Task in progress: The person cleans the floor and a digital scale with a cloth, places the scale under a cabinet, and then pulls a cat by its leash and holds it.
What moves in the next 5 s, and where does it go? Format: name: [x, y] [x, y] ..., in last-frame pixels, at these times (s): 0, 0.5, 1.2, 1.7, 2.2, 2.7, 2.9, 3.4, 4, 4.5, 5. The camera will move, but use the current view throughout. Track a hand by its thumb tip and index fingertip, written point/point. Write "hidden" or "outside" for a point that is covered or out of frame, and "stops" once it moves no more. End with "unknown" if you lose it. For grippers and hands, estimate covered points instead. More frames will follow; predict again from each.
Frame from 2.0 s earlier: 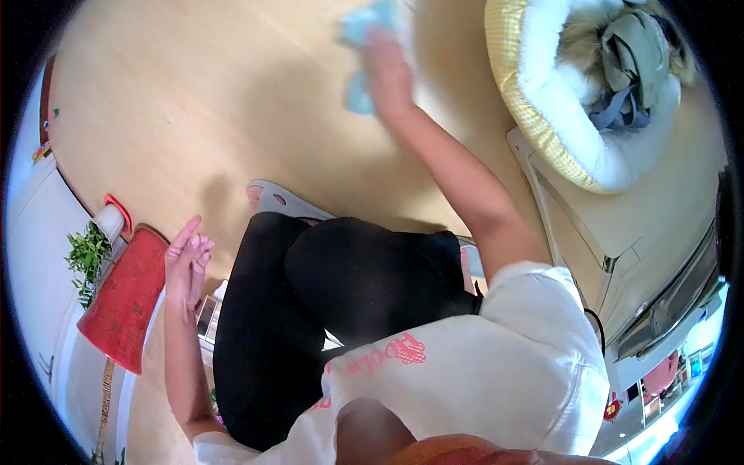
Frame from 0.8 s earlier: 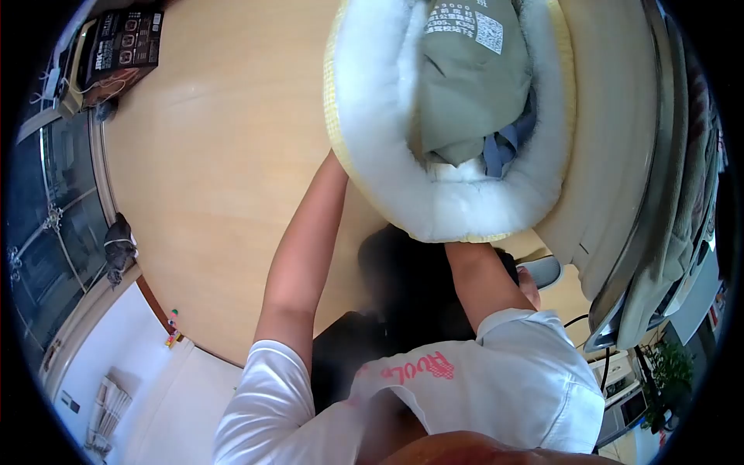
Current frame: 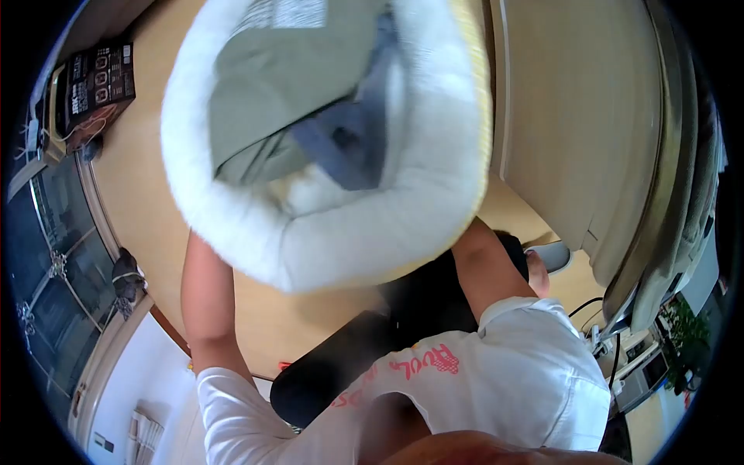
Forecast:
light blue cleaning cloth: hidden [443, 141] [402, 44] [467, 88] [296, 39] [476, 66] [379, 53] [365, 50] [431, 79] [468, 124] [379, 102]
blue basket topped with yellow pet bed: [325, 128] [204, 150] [175, 165] stops
left hand: [204, 160]/[213, 153] [182, 216]/[188, 208] [290, 162]/[295, 170] [281, 101]/[254, 101] [283, 101]/[256, 101] [282, 102]/[259, 100] [282, 103]/[258, 101] [281, 107]/[258, 103] [277, 110]/[260, 99] [275, 129]/[270, 132] [273, 146]/[274, 142]
right hand: [440, 162]/[451, 135] [447, 161]/[440, 134] [398, 61]/[400, 42] [474, 86]/[486, 70] [305, 54]/[292, 38] [473, 69]/[485, 51] [377, 21]/[374, 5] [379, 66]/[368, 39] [418, 100]/[419, 82] [460, 144]/[466, 121] [381, 62]/[375, 46]

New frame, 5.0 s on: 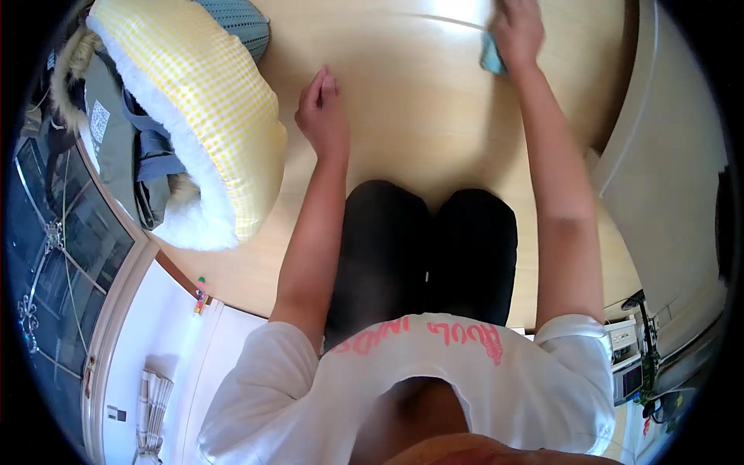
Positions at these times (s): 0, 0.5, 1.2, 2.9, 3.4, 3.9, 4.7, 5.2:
light blue cleaning cloth: [492, 51] [383, 120] [461, 50] [460, 95] [447, 109] [583, 86] outside [622, 33]
left hand: [330, 79]/[330, 74] [311, 104]/[320, 119] [303, 124]/[314, 137] [328, 128]/[329, 135] [319, 129]/[318, 127] [337, 90]/[338, 93] outside unknown
right hand: [506, 4]/outside [421, 130]/[391, 123] outside [460, 57]/[442, 39] [433, 78]/[421, 60] [580, 96]/[590, 74] [499, 10]/outside [600, 31]/[618, 27]

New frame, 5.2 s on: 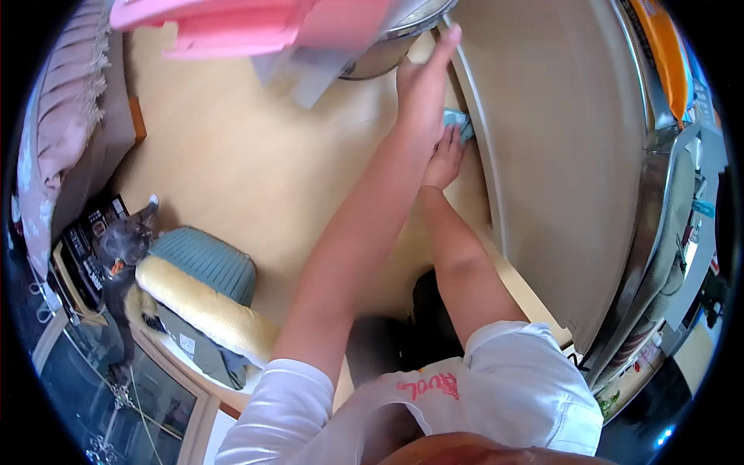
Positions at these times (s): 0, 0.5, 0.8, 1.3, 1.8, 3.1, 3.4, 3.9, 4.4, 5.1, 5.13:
light blue cleaning cloth: [457, 126] [449, 129] [449, 128] [449, 128] [444, 119] [328, 28] [298, 37] [325, 26] [385, 11] [347, 43] [365, 25]
beige pedal bin topped with pink tub: [343, 33] [264, 8] [232, 5] [207, 5] [226, 16] [226, 16] [226, 16] hidden hidden hidden hidden
left hand: [448, 36]/[433, 41] outside/[295, 6] [188, 9]/[207, 2] outside [260, 92]/[240, 85] [257, 93]/[237, 82] [256, 92]/[238, 82] [257, 96]/[238, 84] [254, 98]/[238, 83] [252, 100]/[238, 89] [253, 100]/[238, 89]
right hand: [440, 143]/[450, 124] [440, 144]/[449, 125] [439, 144]/[448, 125] [438, 145]/[448, 124] [434, 133]/[442, 108] [333, 9]/outside [317, 53]/[303, 34] [320, 5]/outside [391, 21]/outside [352, 32]/[339, 14] [377, 30]/[361, 6]

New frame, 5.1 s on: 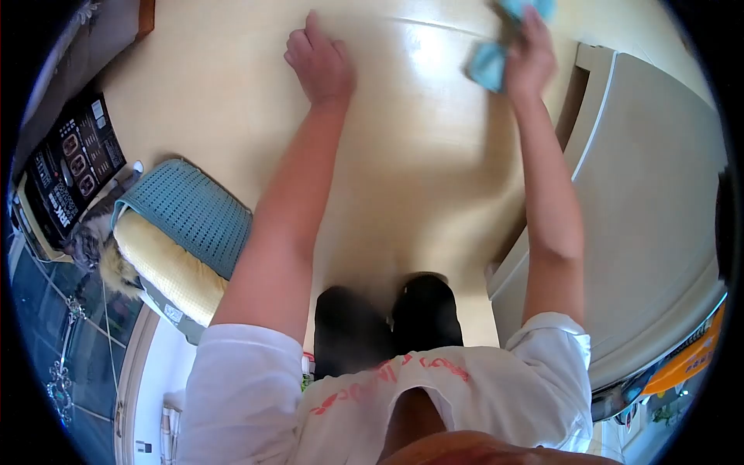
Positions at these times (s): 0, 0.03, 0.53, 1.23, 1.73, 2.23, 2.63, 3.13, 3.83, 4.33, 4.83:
light blue cleaning cloth: [498, 51] [531, 51] [443, 28] [262, 227] [439, 185] [390, 187] [297, 275] [466, 266] [321, 262] [405, 259] [304, 268]
left hand: [333, 40]/[318, 16] [334, 40]/[319, 16] [312, 78]/[294, 59] [309, 281]/[293, 272] [308, 298]/[299, 287] [304, 296]/[298, 287] [293, 308]/[292, 298] [263, 304]/[263, 295] [173, 299]/[174, 290] [168, 288]/[169, 279] [164, 278]/[166, 268]
right hand: [513, 45]/[514, 15] [538, 65]/[546, 31] [449, 4]/outside [276, 235]/[266, 228] [454, 184]/[461, 163] [382, 142]/[379, 131] [307, 278]/[298, 274] [477, 267]/[487, 255] [329, 272]/[318, 268] [401, 267]/[397, 260] [315, 280]/[303, 278]

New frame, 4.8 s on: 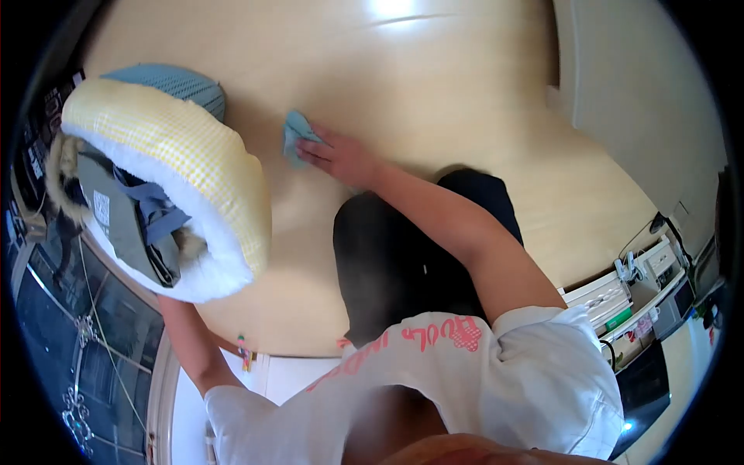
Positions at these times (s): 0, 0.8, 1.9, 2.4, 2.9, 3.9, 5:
light blue cleaning cloth: [299, 137] hidden outside outside outside outside outside
blue basket topped with yellow pet bed: [165, 180] [444, 43] [551, 21] stops
left hand: [139, 233]/[143, 224] [316, 64]/[323, 56] [159, 43]/[172, 36] unknown
right hand: [320, 158]/[300, 153] [383, 209]/[369, 188] outside outside outside outside outside

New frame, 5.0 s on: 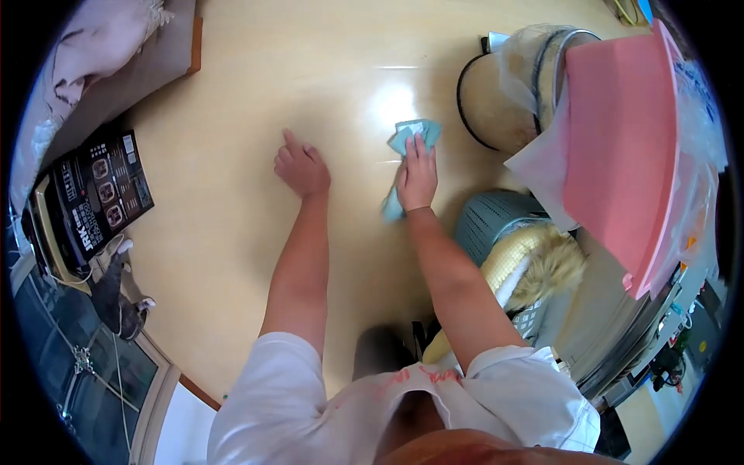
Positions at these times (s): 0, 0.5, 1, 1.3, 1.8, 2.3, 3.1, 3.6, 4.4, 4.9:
light blue cleaning cloth: [410, 142] [431, 66] [425, 26] [369, 6] [430, 76] [294, 83] [319, 77] [256, 96] [339, 62] [277, 115]
right hand: [407, 163]/[408, 140] [440, 59]/[455, 47] [431, 19]/[445, 4] [375, 11]/outside [437, 63]/[442, 40] [317, 101]/[293, 81] [337, 84]/[312, 66] [271, 105]/[252, 96] [352, 69]/[331, 43] [296, 115]/[271, 111]

